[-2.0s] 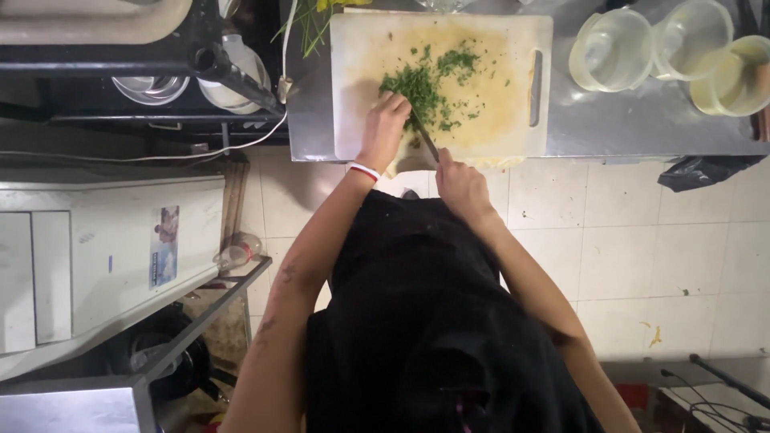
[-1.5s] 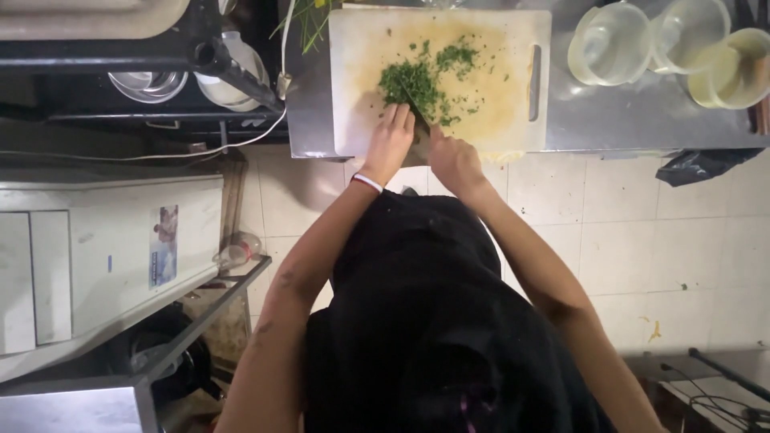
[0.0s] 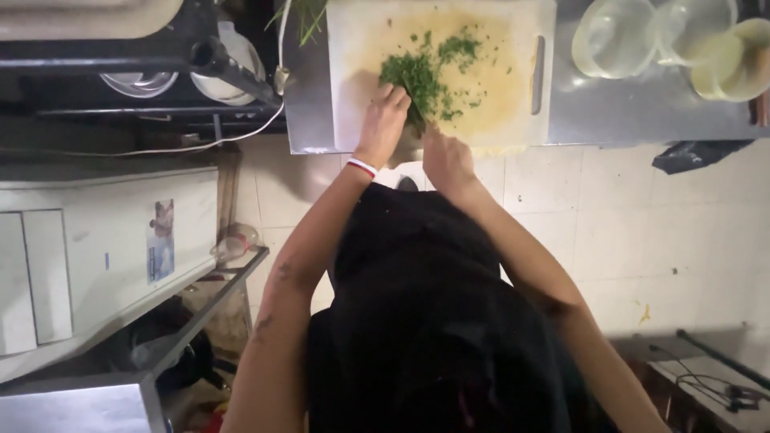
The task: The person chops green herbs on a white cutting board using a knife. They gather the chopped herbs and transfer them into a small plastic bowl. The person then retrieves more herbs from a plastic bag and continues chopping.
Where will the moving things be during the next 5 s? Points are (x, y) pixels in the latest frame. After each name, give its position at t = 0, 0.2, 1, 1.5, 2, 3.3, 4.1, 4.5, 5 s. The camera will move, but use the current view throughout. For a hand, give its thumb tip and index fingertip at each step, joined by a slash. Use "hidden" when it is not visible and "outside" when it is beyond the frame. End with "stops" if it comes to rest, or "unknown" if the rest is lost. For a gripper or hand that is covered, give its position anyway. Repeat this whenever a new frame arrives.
kitchen knife with reddish-brown handle: (422, 125) (417, 122) (413, 134) (413, 120) (414, 154) (423, 128) (457, 123) (448, 119) (450, 120)
pile of chopped green herbs: (413, 81) (414, 81) (416, 83) (412, 82) (416, 89) (443, 78) (446, 84) (443, 76) (443, 74)
left hand: (404, 107)/(404, 109) (404, 109)/(404, 109) (400, 107)/(403, 105) (393, 108)/(394, 104) (377, 89)/(388, 89) (348, 84)/(347, 72) (435, 103)/(446, 69) (433, 93)/(434, 92) (434, 103)/(436, 99)
right hand: (434, 148)/(433, 123) (423, 145)/(428, 126) (418, 152)/(418, 154) (416, 144)/(427, 125) (426, 171)/(420, 150) (435, 155)/(434, 143) (455, 143)/(459, 145) (453, 143)/(456, 135) (459, 147)/(461, 138)

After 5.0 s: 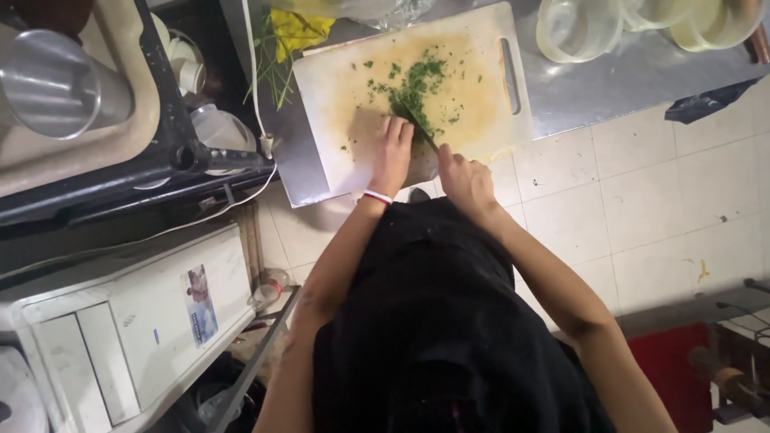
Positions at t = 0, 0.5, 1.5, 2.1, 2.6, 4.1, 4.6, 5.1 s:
kitchen knife with reddish-brown handle: (431, 142) (426, 146) (421, 144) (414, 145) (413, 136) (423, 105) (443, 119) (410, 132)
pile of chopped green herbs: (411, 103) (413, 104) (411, 109) (407, 108) (410, 109) (401, 119) (398, 126) (393, 125)
left hand: (411, 132)/(411, 128) (409, 131)/(408, 128) (399, 130)/(403, 122) (396, 130)/(400, 127) (393, 133)/(399, 132) (386, 123)/(378, 130) (361, 128)/(369, 93) (387, 140)/(383, 110)
right hand: (446, 165)/(446, 156) (442, 173)/(437, 150) (432, 165)/(430, 149) (429, 172)/(428, 148) (424, 157)/(424, 134) (447, 124)/(438, 107) (450, 140)/(452, 132) (422, 154)/(424, 148)

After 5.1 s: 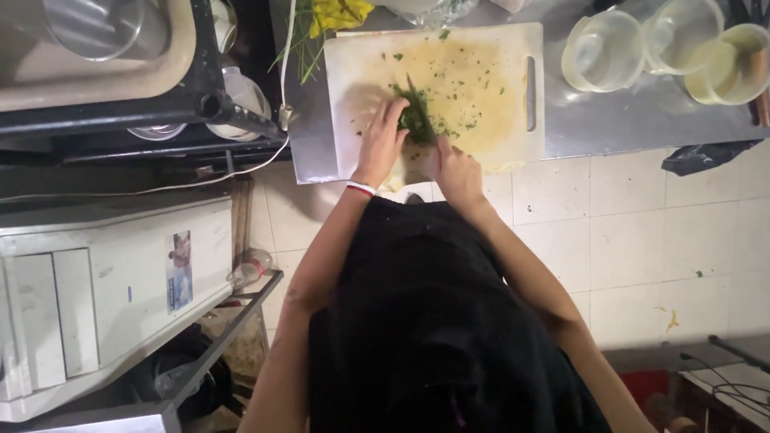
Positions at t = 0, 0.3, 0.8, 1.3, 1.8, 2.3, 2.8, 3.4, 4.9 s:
kitchen knife with reddish-brown handle: (430, 129) (424, 132) (427, 135) (414, 124) (416, 134) (435, 135) (438, 131) (437, 139) (430, 107)
left hand: (406, 131)/(408, 100) (414, 125)/(412, 124) (410, 131)/(412, 123) (405, 122)/(404, 124) (401, 123)/(404, 124) (368, 135)/(376, 113) (420, 96)/(410, 57) (421, 100)/(411, 61) (398, 85)/(381, 46)
right hand: (437, 152)/(440, 146) (434, 156)/(433, 140) (441, 161)/(437, 136) (428, 151)/(427, 126) (426, 155)/(428, 136) (442, 151)/(445, 141) (440, 138)/(430, 129) (434, 143)/(430, 142) (426, 110)/(427, 112)

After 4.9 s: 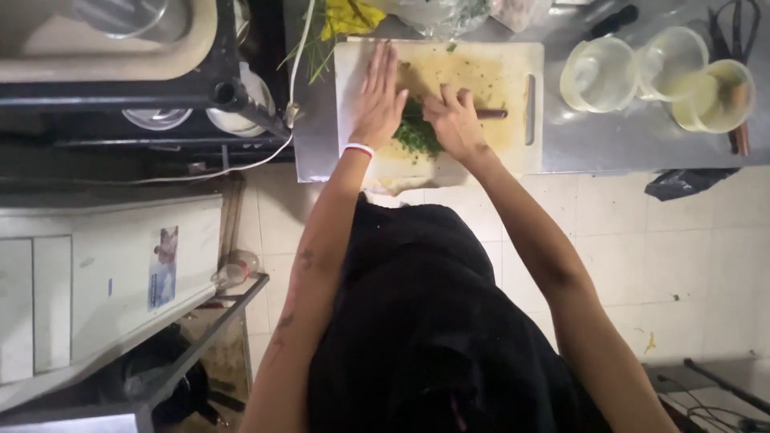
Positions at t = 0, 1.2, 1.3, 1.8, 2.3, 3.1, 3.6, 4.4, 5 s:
kitchen knife with reddish-brown handle: (436, 111) (433, 75) (427, 81) (441, 125) (436, 140) (439, 122) (437, 104) (448, 145) (441, 133)
left hand: (407, 87)/(393, 46) (392, 74)/(376, 42) (398, 71)/(385, 37) (414, 86)/(403, 46) (418, 95)/(418, 56) (411, 77)/(400, 42) (406, 72)/(393, 35) (416, 98)/(397, 62) (399, 93)/(383, 59)
right hand: (431, 113)/(432, 115) (421, 88)/(422, 81) (427, 90)/(420, 85) (435, 121)/(437, 124) (431, 142)/(429, 141) (432, 120)/(440, 115) (437, 104)/(430, 93) (444, 142)/(444, 146) (432, 131)/(439, 128)

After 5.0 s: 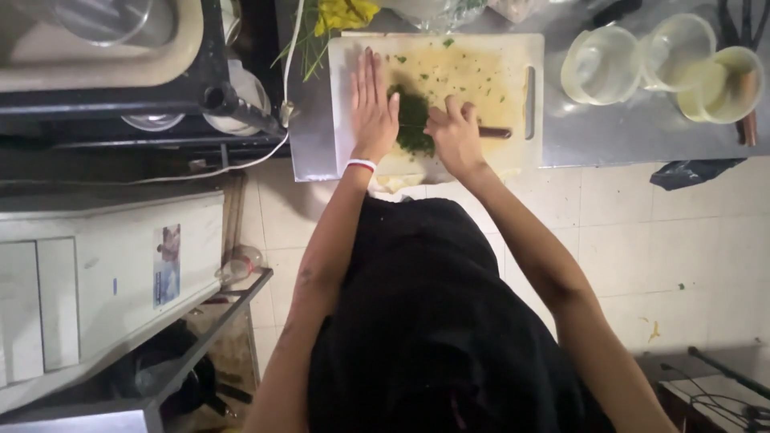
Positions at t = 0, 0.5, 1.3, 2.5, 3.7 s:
kitchen knife with reddish-brown handle: (438, 129) (437, 122) (434, 107) (424, 79) (438, 140)
left hand: (393, 89)/(376, 54) (389, 89)/(372, 56) (397, 85)/(388, 50) (389, 48)/(365, 7) (412, 101)/(404, 62)
right hand: (429, 127)/(436, 123) (429, 121)/(433, 122) (431, 109)/(428, 110) (413, 81)/(419, 80) (429, 141)/(428, 142)

